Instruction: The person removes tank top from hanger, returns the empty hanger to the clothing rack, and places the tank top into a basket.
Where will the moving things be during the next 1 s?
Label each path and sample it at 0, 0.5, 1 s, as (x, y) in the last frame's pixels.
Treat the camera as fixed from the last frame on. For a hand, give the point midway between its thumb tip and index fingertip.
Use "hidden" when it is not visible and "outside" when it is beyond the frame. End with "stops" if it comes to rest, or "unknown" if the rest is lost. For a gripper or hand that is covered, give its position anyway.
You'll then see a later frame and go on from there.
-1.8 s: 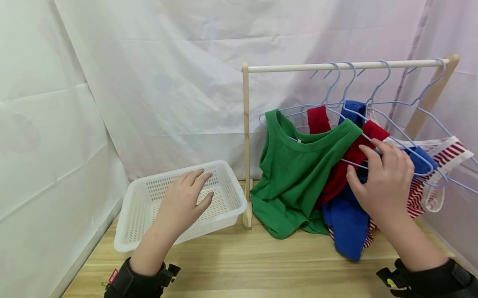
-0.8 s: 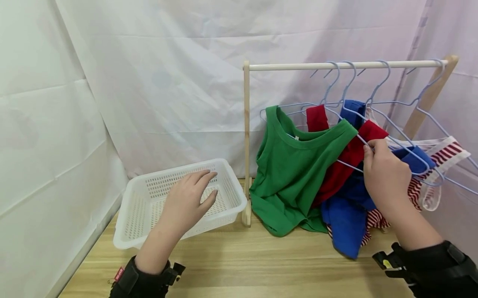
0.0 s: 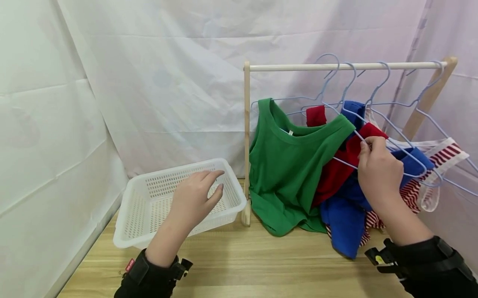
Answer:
light blue wire hanger: (317, 124) (323, 122) (331, 127)
right hand: (369, 142) (375, 141) (389, 154)

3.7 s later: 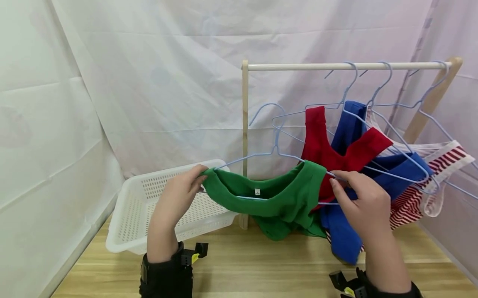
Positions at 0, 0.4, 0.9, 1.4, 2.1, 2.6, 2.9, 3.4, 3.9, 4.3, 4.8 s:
green tank top: (273, 203) (276, 205) (278, 208) (279, 203) (281, 200) (280, 207) (280, 208) (281, 207) (286, 210) stops
light blue wire hanger: (275, 177) (287, 183) (299, 187) (310, 183) (315, 183) (302, 190) (297, 192) (295, 191) (289, 191) (278, 188) (263, 180)
left hand: (208, 178) (216, 180) (227, 183) (217, 174) (217, 173) (233, 178) (245, 181) (251, 186) (242, 181) (233, 176) (215, 169)
right hand: (334, 178) (328, 180) (326, 179) (339, 175) (344, 175) (329, 180) (321, 182) (321, 181) (312, 181) (307, 184) (311, 183)

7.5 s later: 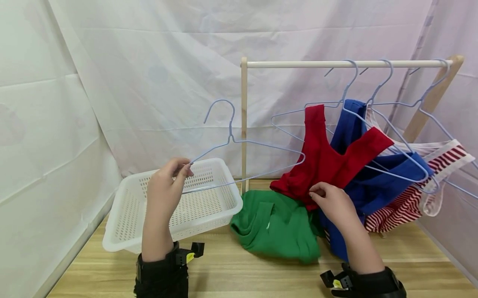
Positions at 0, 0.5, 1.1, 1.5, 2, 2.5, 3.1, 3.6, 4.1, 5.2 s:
light blue wire hanger: (235, 161) (242, 166) (257, 182) (265, 181) (278, 175) (285, 169) (329, 136) (337, 132) (327, 135) (303, 120)
left hand: (188, 165) (195, 168) (205, 173) (211, 177) (202, 173) (194, 167) (193, 167) (195, 168) (198, 168) (206, 171)
right hand: (312, 193) (314, 177) (304, 189) (320, 185) (335, 181) (344, 178) (376, 170) (380, 169) (369, 169) (341, 143)

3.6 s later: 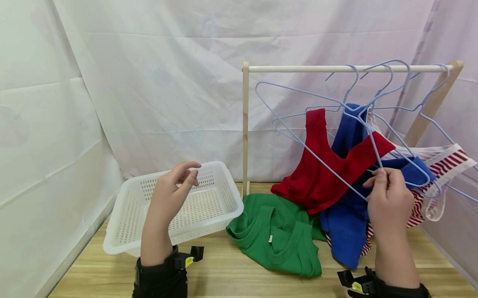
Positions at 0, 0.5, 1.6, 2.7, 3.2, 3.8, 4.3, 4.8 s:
light blue wire hanger: (338, 135) (328, 138) (304, 124) (285, 130) stops
left hand: (197, 170) (199, 170) (208, 174) (208, 173) (206, 172) (207, 172) (211, 173) (234, 183)
right hand: (382, 172) (370, 173) (342, 146) (321, 148) (317, 149) (313, 156) (300, 172) (283, 202)

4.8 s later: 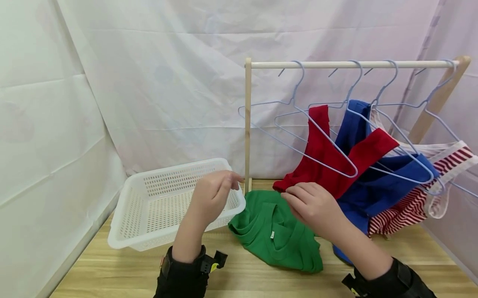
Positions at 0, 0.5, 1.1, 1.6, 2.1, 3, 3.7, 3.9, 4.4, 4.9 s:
green tank top: (276, 231) (276, 231) (276, 231) (280, 231) (280, 230) (289, 240) (288, 227) (283, 220) (275, 207) (258, 189)
left hand: (237, 181) (263, 199) (278, 219) (283, 239) (278, 230) (281, 240) (276, 212) (275, 204) (265, 186) (239, 165)
right hand: (286, 199) (288, 212) (293, 222) (296, 228) (295, 232) (301, 225) (311, 206) (314, 206) (315, 209) (313, 211)

